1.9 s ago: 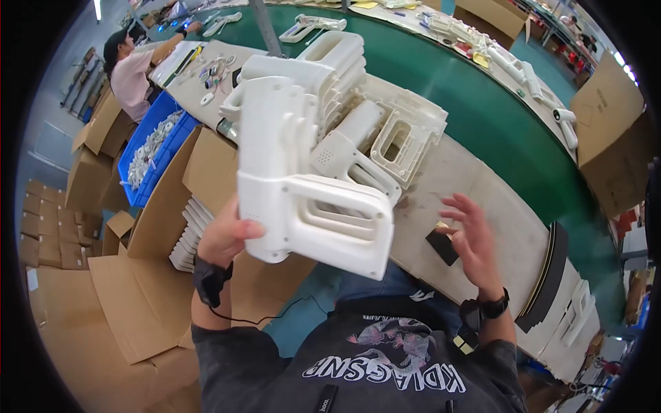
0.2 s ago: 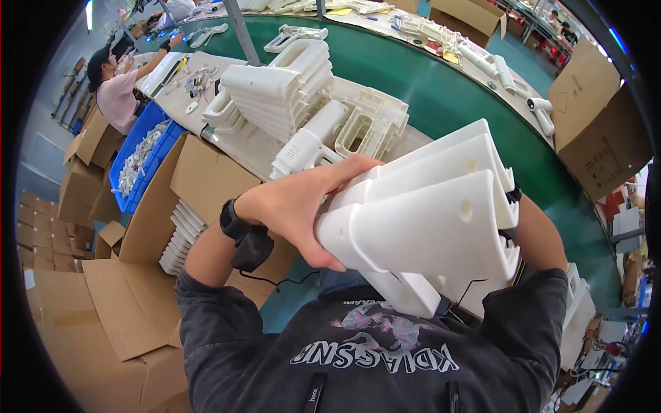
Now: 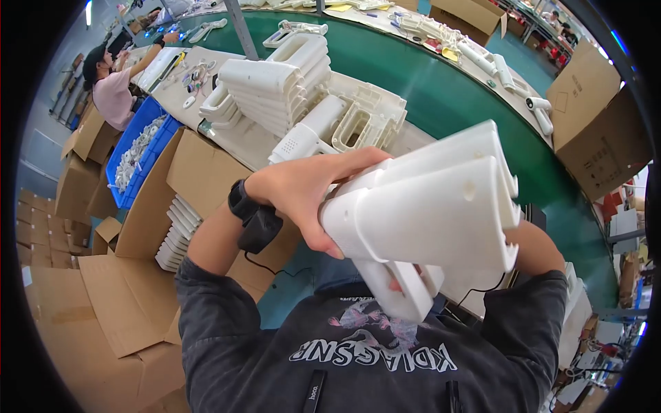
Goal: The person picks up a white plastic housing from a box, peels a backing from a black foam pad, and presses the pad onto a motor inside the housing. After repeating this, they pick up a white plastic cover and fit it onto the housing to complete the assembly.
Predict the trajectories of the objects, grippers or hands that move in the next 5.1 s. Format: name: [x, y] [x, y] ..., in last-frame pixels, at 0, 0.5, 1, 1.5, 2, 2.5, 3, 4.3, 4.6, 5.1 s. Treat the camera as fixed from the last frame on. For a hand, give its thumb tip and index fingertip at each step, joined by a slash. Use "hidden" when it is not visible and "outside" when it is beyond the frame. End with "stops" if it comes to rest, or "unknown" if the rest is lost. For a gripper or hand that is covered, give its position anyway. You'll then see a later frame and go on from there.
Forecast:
stack of white plastic housings: [423, 212] [425, 238] [377, 130] [361, 76] [363, 78] [356, 81] [363, 97] [383, 119] stops
white plastic housing shell: hidden hidden hidden hidden hidden hidden [419, 40] [380, 55] [363, 77] [369, 82]
left hand: [339, 253]/[398, 167] [336, 255]/[415, 188] [320, 141]/[321, 86] [284, 137]/[282, 117] [335, 71]/[328, 69] [339, 83]/[352, 91] [372, 119]/[354, 99] [329, 25]/[340, 36] [341, 80]/[335, 90] [359, 90]/[359, 93]
right hand: [414, 207]/[389, 194] [427, 228]/[394, 241] [408, 169]/[390, 152] [388, 103]/[394, 100] [345, 90]/[346, 95] [346, 86]/[351, 87] [397, 32]/[393, 44] [407, 43]/[406, 47] [386, 59]/[387, 57] [388, 67]/[396, 73]

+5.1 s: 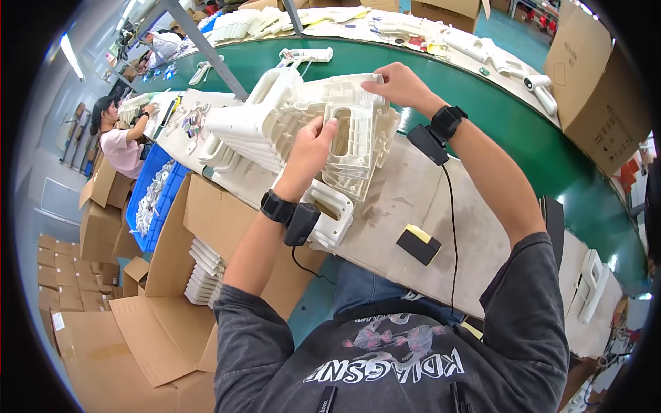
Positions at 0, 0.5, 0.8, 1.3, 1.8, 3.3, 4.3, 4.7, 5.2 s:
stack of white plastic housings: [353, 155] [353, 155] [353, 155] [354, 150] [350, 152] [346, 144] stops
left hand: [336, 121]/[340, 121] [333, 117]/[334, 108] [345, 123]/[336, 116] [349, 124]/[348, 119] [340, 129]/[346, 118] [315, 132]/[310, 129] [215, 259]/[216, 272] [221, 253]/[207, 272] [224, 261]/[202, 274]
right hand: [364, 87]/[375, 89] [373, 89]/[384, 94] [384, 105]/[394, 91] [398, 99]/[383, 94] [400, 89]/[384, 86] [386, 96]/[388, 82] [503, 196]/[501, 189] [504, 202]/[503, 196] [508, 203]/[508, 198]

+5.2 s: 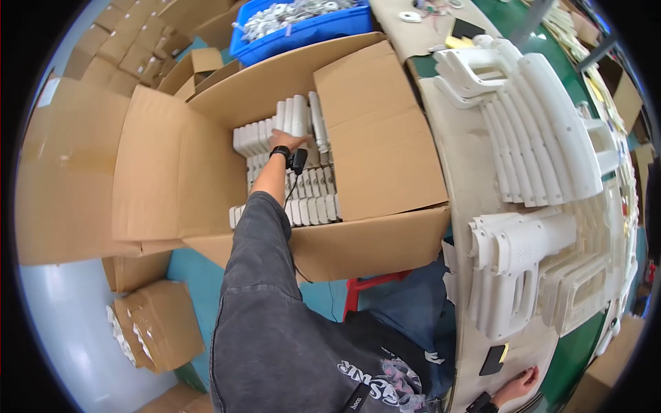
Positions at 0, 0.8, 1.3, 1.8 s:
stack of white plastic covers: [292, 117] [238, 129] [459, 255] [546, 266]
left hand: [307, 140]/[269, 128] [221, 132]/[227, 129] [392, 320]/[430, 194] [540, 265]/[537, 217]
right hand: [533, 371]/[535, 366] [531, 373]/[536, 368] [467, 408]/[499, 319] [526, 347]/[526, 313]

